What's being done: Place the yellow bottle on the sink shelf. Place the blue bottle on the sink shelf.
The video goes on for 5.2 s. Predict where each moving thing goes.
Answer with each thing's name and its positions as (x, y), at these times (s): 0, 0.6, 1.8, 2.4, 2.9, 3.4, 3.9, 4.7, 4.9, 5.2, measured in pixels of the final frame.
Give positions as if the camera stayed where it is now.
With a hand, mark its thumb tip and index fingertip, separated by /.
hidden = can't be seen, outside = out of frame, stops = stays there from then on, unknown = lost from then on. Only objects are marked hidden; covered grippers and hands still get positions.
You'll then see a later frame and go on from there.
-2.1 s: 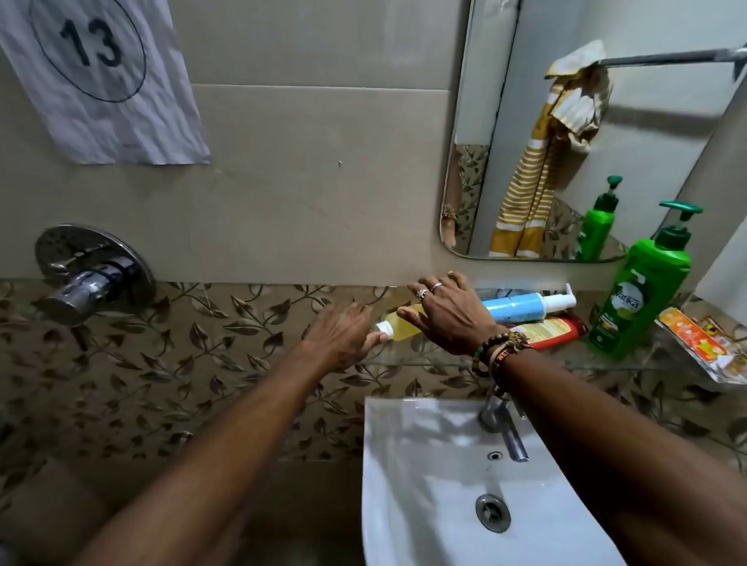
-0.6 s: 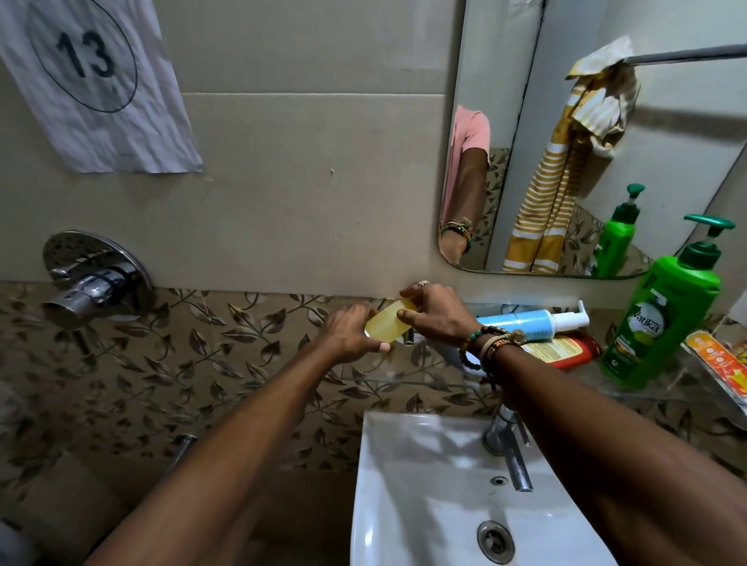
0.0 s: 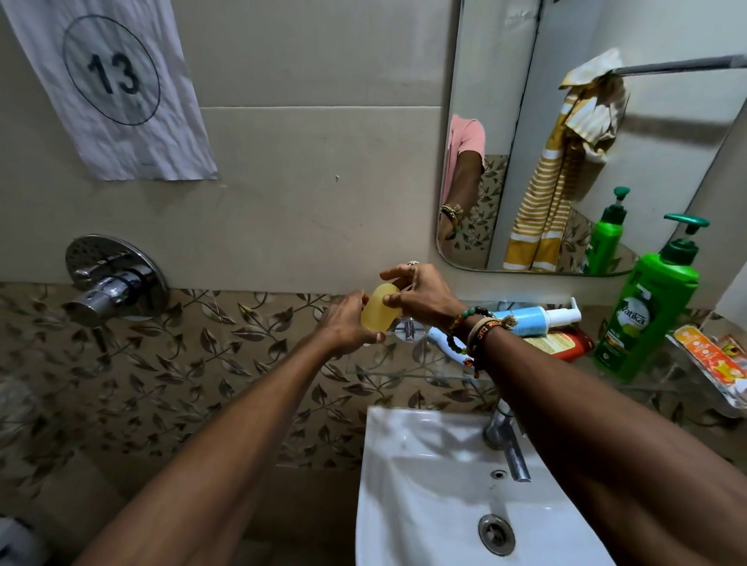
yellow tube with white cap: (379, 308) (373, 322) (375, 321) (374, 332) (382, 324) stops
left hand: (385, 337)/(369, 302) (384, 347)/(366, 312) (384, 344)/(385, 335) (364, 351)/(361, 312) (366, 314)/(359, 285) (423, 308)/(413, 282) (461, 339)/(446, 316) (442, 351)/(449, 329) stops
right hand: (388, 300)/(385, 276) (377, 310)/(368, 287) (363, 315)/(371, 291) (371, 306)/(395, 280) (450, 312)/(462, 303) (500, 302)/(506, 292) (497, 338)/(501, 319) (474, 364)/(483, 353) (473, 365)/(486, 360) (472, 365)/(478, 355)

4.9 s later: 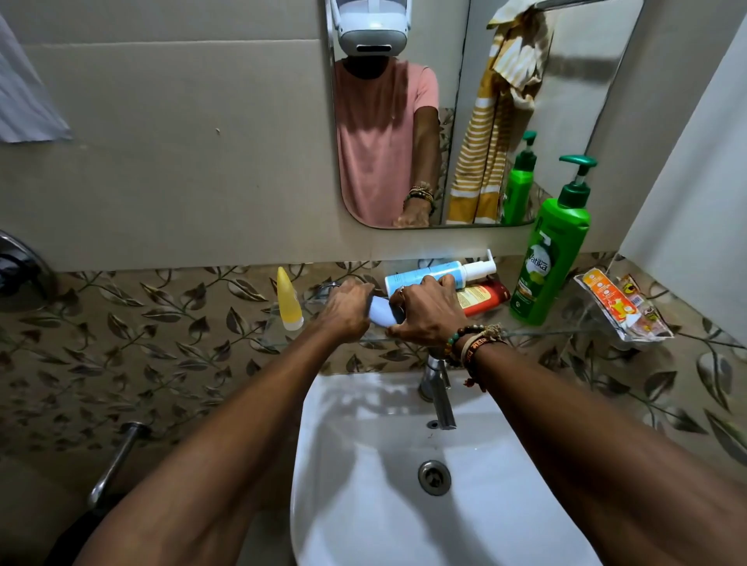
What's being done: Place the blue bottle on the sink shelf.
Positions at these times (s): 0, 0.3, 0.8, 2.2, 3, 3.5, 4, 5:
small lavender-blue tube: (382, 310) (379, 310) (368, 277) (345, 296) (336, 302) stops
left hand: (360, 316)/(370, 292) (359, 317)/(368, 292) (354, 295)/(348, 269) (327, 300)/(349, 281) (320, 300)/(341, 288) (317, 300)/(338, 288) (317, 301)/(337, 286) (319, 284)/(331, 269)
right hand: (389, 325)/(401, 319) (387, 325)/(394, 315) (381, 289)/(382, 255) (353, 281)/(344, 257) (333, 283)/(327, 265) (331, 285)/(326, 266) (329, 284)/(322, 269) (391, 264)/(393, 250)

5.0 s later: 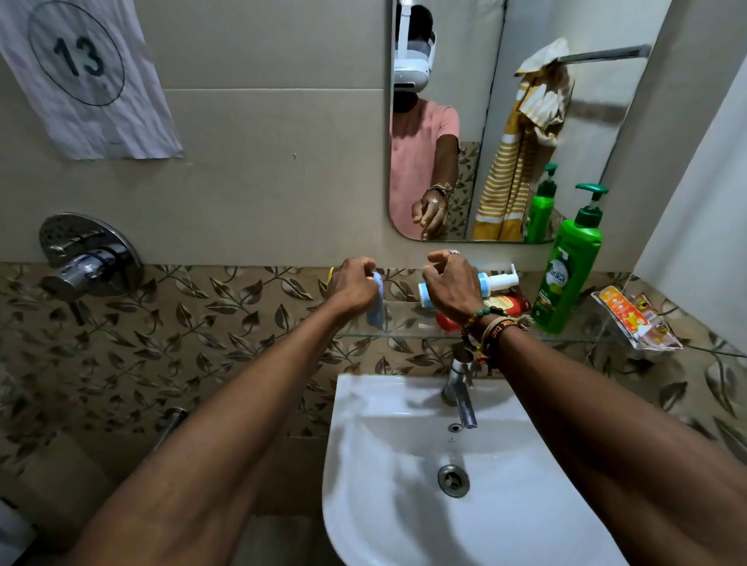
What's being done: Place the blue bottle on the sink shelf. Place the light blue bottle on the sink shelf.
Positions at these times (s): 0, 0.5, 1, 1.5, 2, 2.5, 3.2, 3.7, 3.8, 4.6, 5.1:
light blue bottle with white pump: (481, 285) (481, 285) (481, 285) (469, 285) (469, 286) (467, 288) (466, 256) (443, 245) (442, 244) (436, 261) (427, 271)
left hand: (368, 281)/(377, 270) (362, 268)/(369, 252) (423, 283)/(426, 271) (442, 292)/(428, 273) (444, 304)/(432, 282) (439, 314)/(432, 289) (446, 296)/(431, 273) (434, 292)/(424, 269) (433, 293)/(424, 271) (410, 287)/(414, 259) (417, 287)/(413, 266)
right hand: (429, 267)/(431, 257) (469, 274)/(465, 270) (510, 289)/(501, 287) (499, 274)/(494, 276) (500, 277)/(495, 275) (485, 277)/(498, 274) (456, 242)/(483, 241) (422, 252)/(450, 232) (420, 253)/(448, 232) (418, 273)/(435, 245) (408, 286)/(419, 261)

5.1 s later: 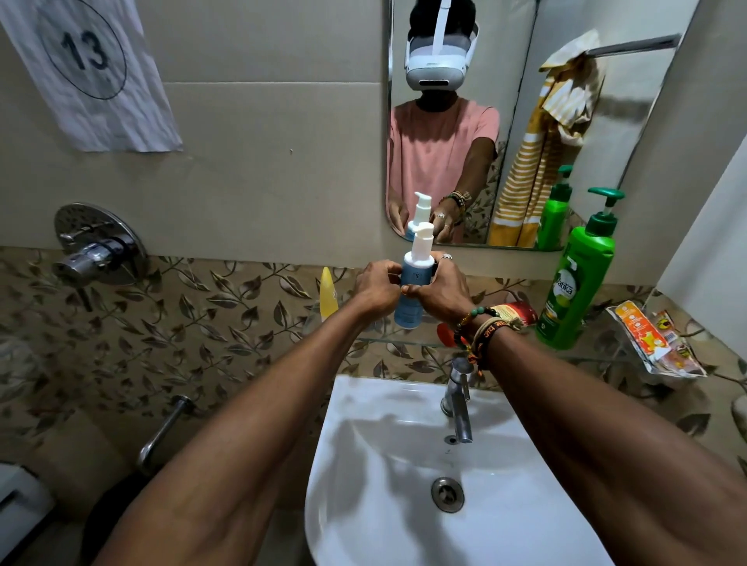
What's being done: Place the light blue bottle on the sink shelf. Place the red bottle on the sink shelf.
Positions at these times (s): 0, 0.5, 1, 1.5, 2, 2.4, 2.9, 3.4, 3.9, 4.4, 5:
red bottle with cream label: (498, 316) (498, 316) (498, 316) (498, 316) (498, 316) (498, 316) (498, 316) (498, 316) (524, 317) (519, 317) (509, 296)
left hand: (408, 292)/(407, 269) (404, 295)/(406, 272) (400, 298)/(404, 272) (401, 298)/(404, 272) (396, 293)/(404, 286) (441, 296)/(434, 280) (495, 302)/(488, 285) (507, 319)/(502, 298) (509, 336)/(489, 313) (490, 338)/(476, 311) (490, 328)/(474, 294)
right hand: (400, 290)/(414, 265) (396, 295)/(412, 268) (399, 298)/(412, 272) (405, 304)/(419, 271) (435, 306)/(460, 260) (480, 313)/(502, 275) (532, 318)/(552, 283) (523, 331)/(547, 307) (508, 331)/(516, 318) (507, 333)/(513, 324) (498, 297)/(521, 282)

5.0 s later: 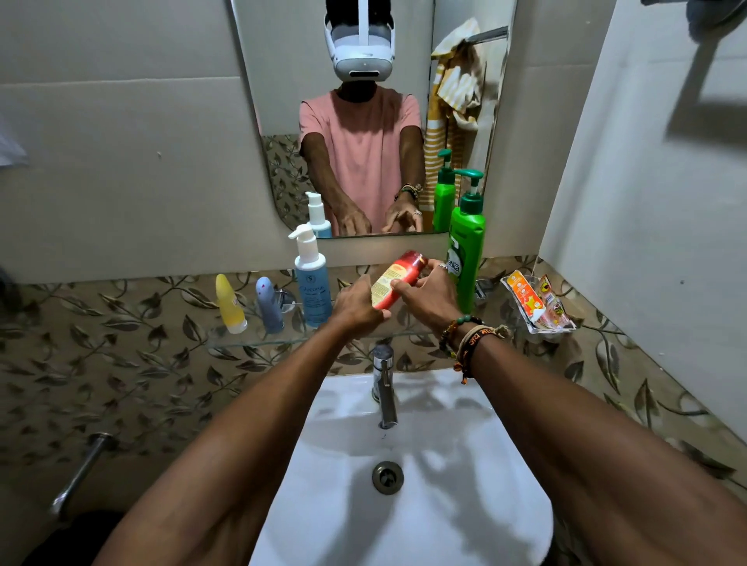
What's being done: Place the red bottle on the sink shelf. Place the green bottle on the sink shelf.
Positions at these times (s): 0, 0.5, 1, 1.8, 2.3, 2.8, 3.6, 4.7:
red bottle with cream label: (394, 281) (389, 251) (380, 267) (378, 271) (372, 273) stops
left hand: (390, 313)/(375, 282) (387, 277)/(377, 240) (375, 282)/(368, 250) (373, 284)/(368, 258) (364, 287)/(363, 262) (364, 288)/(364, 267) (352, 267)/(348, 253) (437, 290)/(439, 268)
right hand: (393, 282)/(416, 266) (381, 253)/(387, 237) (373, 270)/(375, 256) (370, 280)/(375, 262) (362, 293)/(368, 271) (360, 298)/(366, 274) (382, 308)/(400, 273) (450, 290)/(471, 267)

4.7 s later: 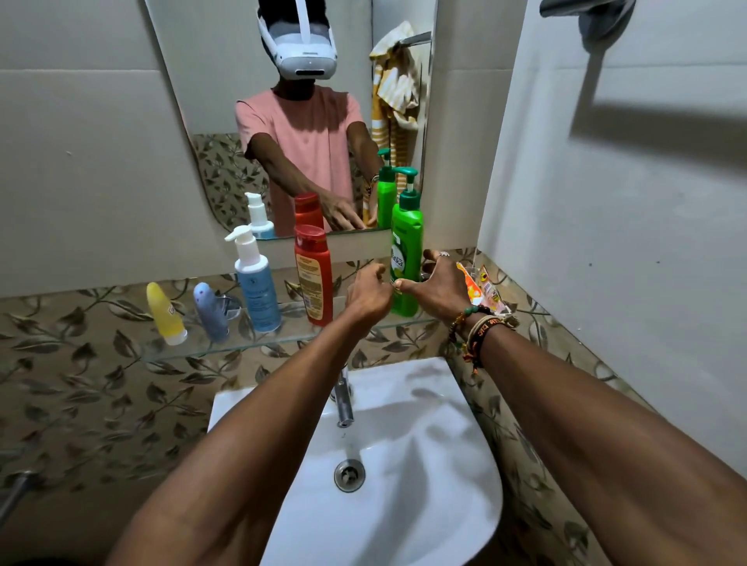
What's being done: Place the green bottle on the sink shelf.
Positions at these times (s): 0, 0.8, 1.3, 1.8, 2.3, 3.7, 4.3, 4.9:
tall green pump bottle: (406, 250) (406, 249) (394, 244) (382, 245) (376, 252) stops
left hand: (382, 285)/(384, 263) (388, 295)/(398, 264) (376, 287)/(385, 257) (365, 294)/(369, 258) (361, 299)/(372, 270) (365, 301)/(367, 275) (365, 297)/(364, 283) (360, 307)/(360, 298)
right hand: (394, 284)/(414, 261) (399, 279)/(411, 256) (389, 272)/(398, 254) (378, 274)/(385, 253) (372, 279)/(375, 259) (380, 295)/(408, 251) (394, 313)/(401, 276) (408, 323)/(406, 281)

